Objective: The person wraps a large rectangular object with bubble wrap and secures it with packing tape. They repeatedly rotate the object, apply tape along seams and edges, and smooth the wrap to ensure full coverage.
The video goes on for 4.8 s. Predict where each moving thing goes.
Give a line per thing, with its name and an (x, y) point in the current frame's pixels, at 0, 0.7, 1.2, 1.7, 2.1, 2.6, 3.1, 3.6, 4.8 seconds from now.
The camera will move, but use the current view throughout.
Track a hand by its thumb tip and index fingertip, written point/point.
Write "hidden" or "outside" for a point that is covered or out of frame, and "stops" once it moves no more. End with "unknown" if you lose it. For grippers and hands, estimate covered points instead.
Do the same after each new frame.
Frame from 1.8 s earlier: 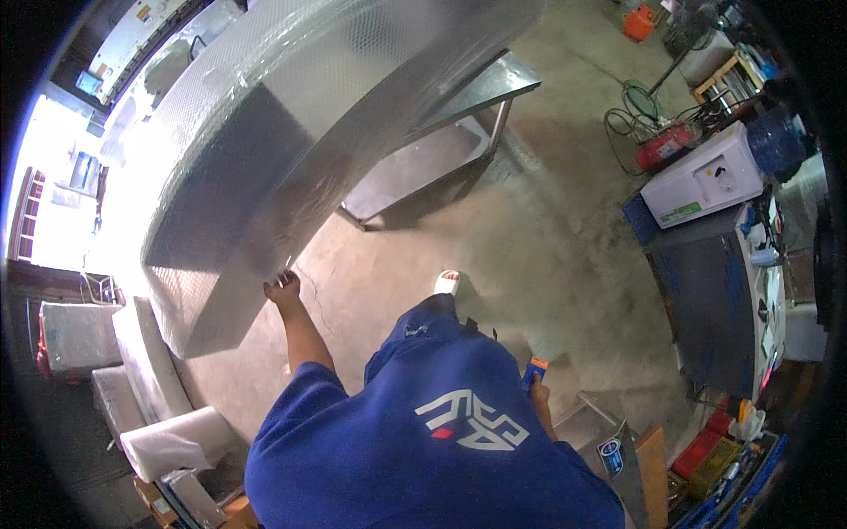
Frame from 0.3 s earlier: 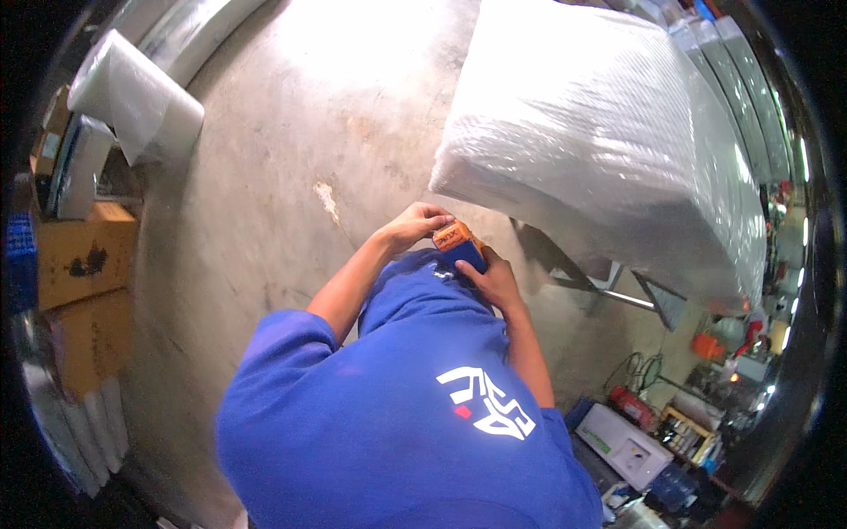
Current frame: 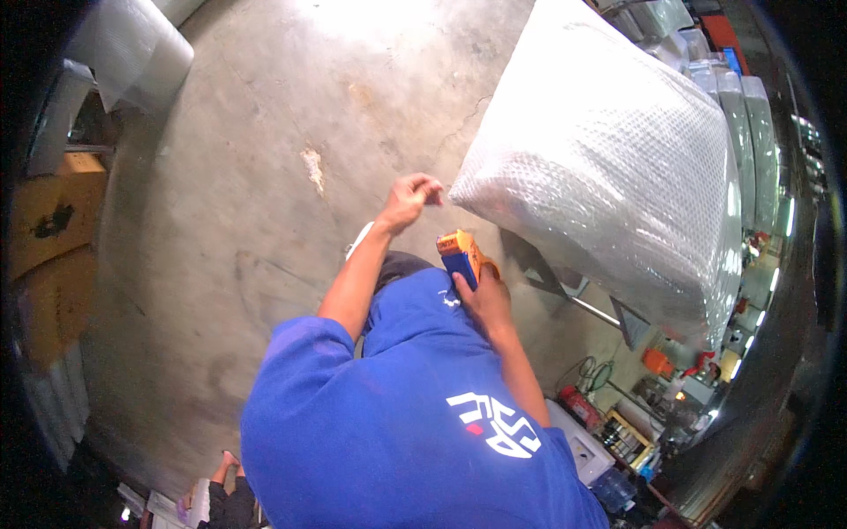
orange and blue tape dispenser: (462, 259) (453, 221) (458, 221) (458, 235) (465, 230) (478, 220) (482, 219) (502, 228) (586, 279)
left hand: (443, 189)/(447, 194) (482, 140)/(482, 134) (477, 131)/(482, 159) (465, 130)/(471, 151) (460, 119)/(465, 138) (462, 113)/(465, 129) (459, 112)/(462, 127) (459, 108)/(460, 122) (416, 178)/(402, 187)
right hand: (456, 275)/(479, 270) (433, 237)/(456, 240) (442, 239)/(460, 235) (442, 250)/(460, 245) (447, 244)/(464, 245) (460, 232)/(482, 227) (462, 230)/(482, 229) (484, 238)/(499, 240) (575, 283)/(585, 287)

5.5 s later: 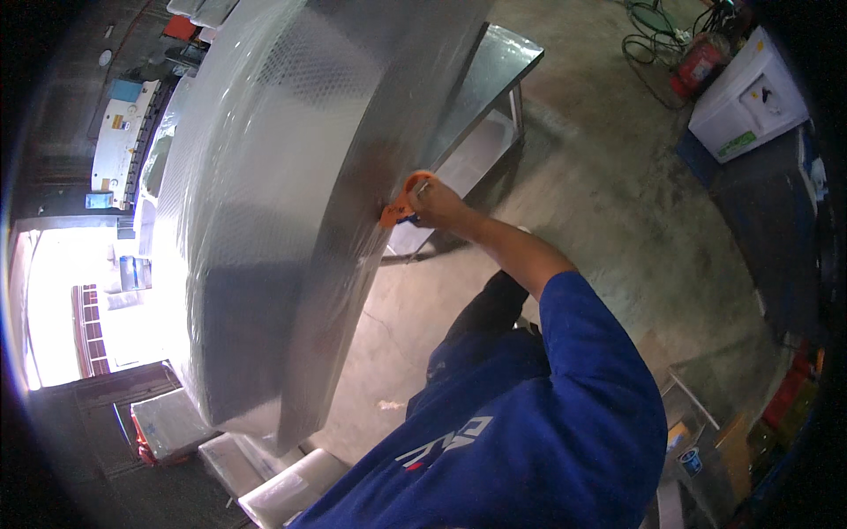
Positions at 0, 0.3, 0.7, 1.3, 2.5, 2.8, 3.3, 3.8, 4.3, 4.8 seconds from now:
orange and blue tape dispenser: (406, 202) (441, 131) (446, 109) (477, 40) outside outside outside outside outside outside
left hand: (404, 411)/(412, 413) (421, 313)/(427, 313) (365, 266)/(380, 243) (354, 265)/(364, 246) (533, 83)/(539, 96) outside/(536, 11) outside outside outside outside
right hand: (413, 216)/(411, 199) (453, 151)/(451, 127) (460, 125)/(455, 104) (490, 60)/(488, 41) outside outside outside outside outside outside

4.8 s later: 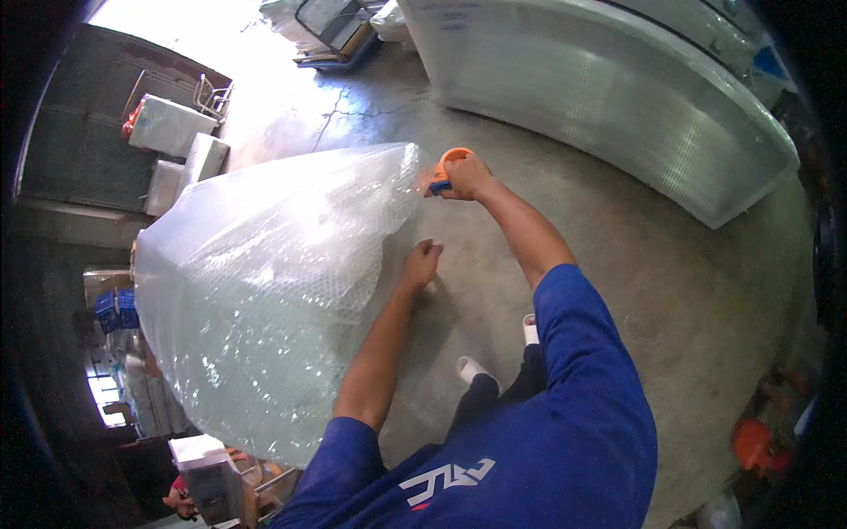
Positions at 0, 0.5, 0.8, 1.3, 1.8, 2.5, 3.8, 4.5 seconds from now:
orange and blue tape dispenser: (445, 175) (465, 204) (468, 195) (546, 270) (323, 174) (156, 328) stops
large bubble wrap sheet: (271, 284) (271, 284) (271, 284) (271, 284) (271, 284) (270, 305) (284, 304) (282, 311)
left hand: (441, 245)/(430, 242) (429, 196)/(433, 192) (443, 200)/(438, 189) (484, 254)/(483, 243) (310, 436)/(286, 453) (337, 440)/(334, 440) (343, 447)/(350, 439) (360, 441)/(364, 439)
right hand: (444, 197)/(452, 170) (459, 207)/(470, 219) (468, 200)/(477, 204) (547, 266)/(540, 280) (326, 190)/(328, 169) (162, 335)/(149, 314) (380, 212)/(378, 210) (388, 187)/(392, 188)

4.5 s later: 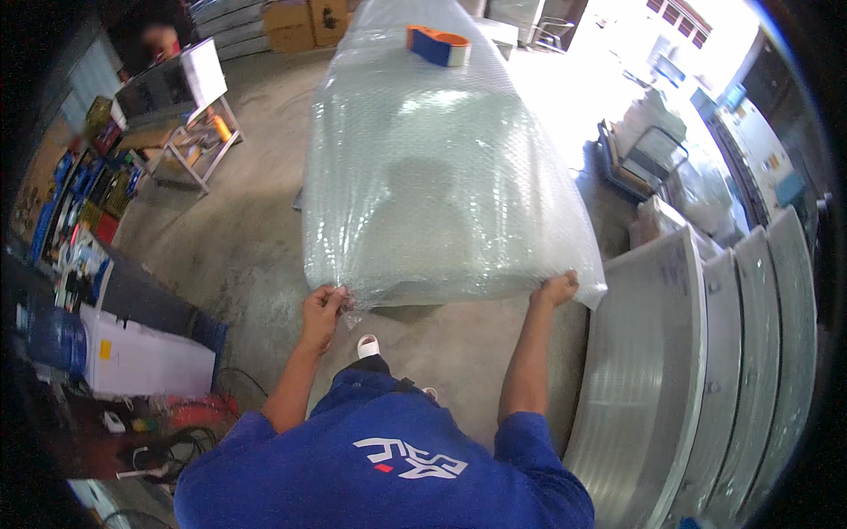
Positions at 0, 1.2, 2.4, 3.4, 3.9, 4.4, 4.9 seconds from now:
large bubble wrap sheet: (430, 172) (435, 207) (419, 226) (387, 220) (397, 209) (384, 208) (380, 209)
left hand: (341, 292)/(344, 295) (342, 293)/(334, 285) (314, 426)/(308, 419) (382, 277)/(412, 251) (381, 277)/(412, 247) (376, 286)/(412, 270) (376, 292)/(412, 285)
right hand: (574, 271)/(568, 271) (536, 281)/(544, 277) (337, 254)/(323, 224) (382, 296)/(374, 305) (377, 301)/(377, 307) (379, 291)/(369, 302) (367, 305)/(366, 317)

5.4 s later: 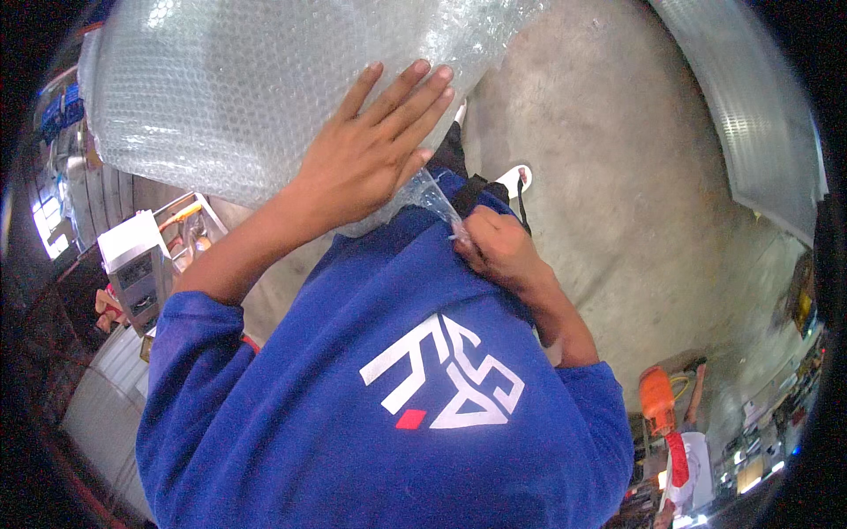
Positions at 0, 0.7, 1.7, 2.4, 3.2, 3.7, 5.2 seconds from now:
orange and blue tape dispenser: hidden hidden hidden hidden hidden (255, 131) (453, 190)
large bubble wrap sheet: (285, 93) hidden (285, 111) (274, 22) (244, 25) (277, 20) (264, 44)
right hand: (454, 243)/(470, 237) (561, 227)/(568, 227) (424, 217)/(439, 212) (596, 206)/(607, 183) unknown

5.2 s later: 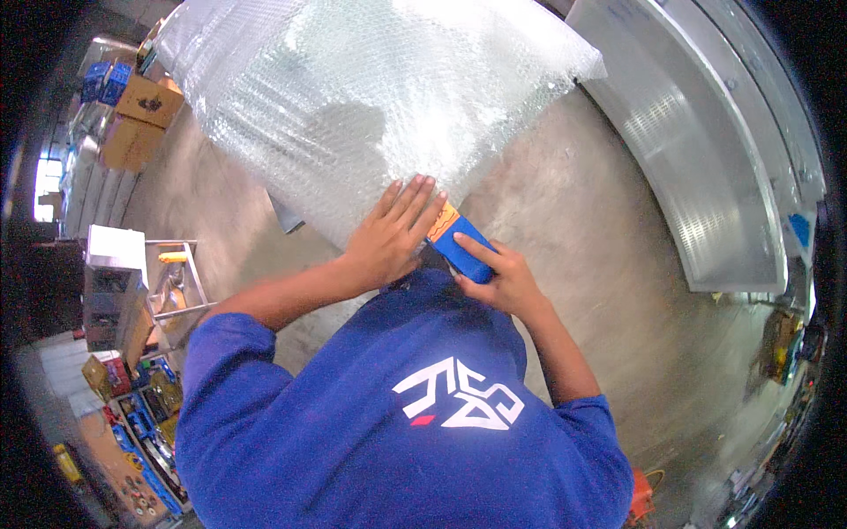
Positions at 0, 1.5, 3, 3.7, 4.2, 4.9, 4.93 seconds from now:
orange and blue tape dispenser: (461, 242) (451, 256) (546, 298) (449, 115) (497, 150) (500, 189) (499, 187)
large bubble wrap sheet: (371, 106) (384, 113) (424, 89) (410, 76) (410, 80) (433, 76) (433, 76)
left hand: (417, 249)/(437, 193) (408, 253)/(432, 228) (512, 146)/(507, 126) (534, 147)/(518, 126) (531, 142)/(517, 123) (492, 163)/(503, 142) (475, 172)/(491, 147)
right hand: (460, 282)/(458, 236) (451, 282)/(448, 252) (533, 309)/(551, 297) (462, 149)/(445, 111) (507, 187)/(495, 144) (496, 217)/(494, 176) (496, 217)/(494, 177)

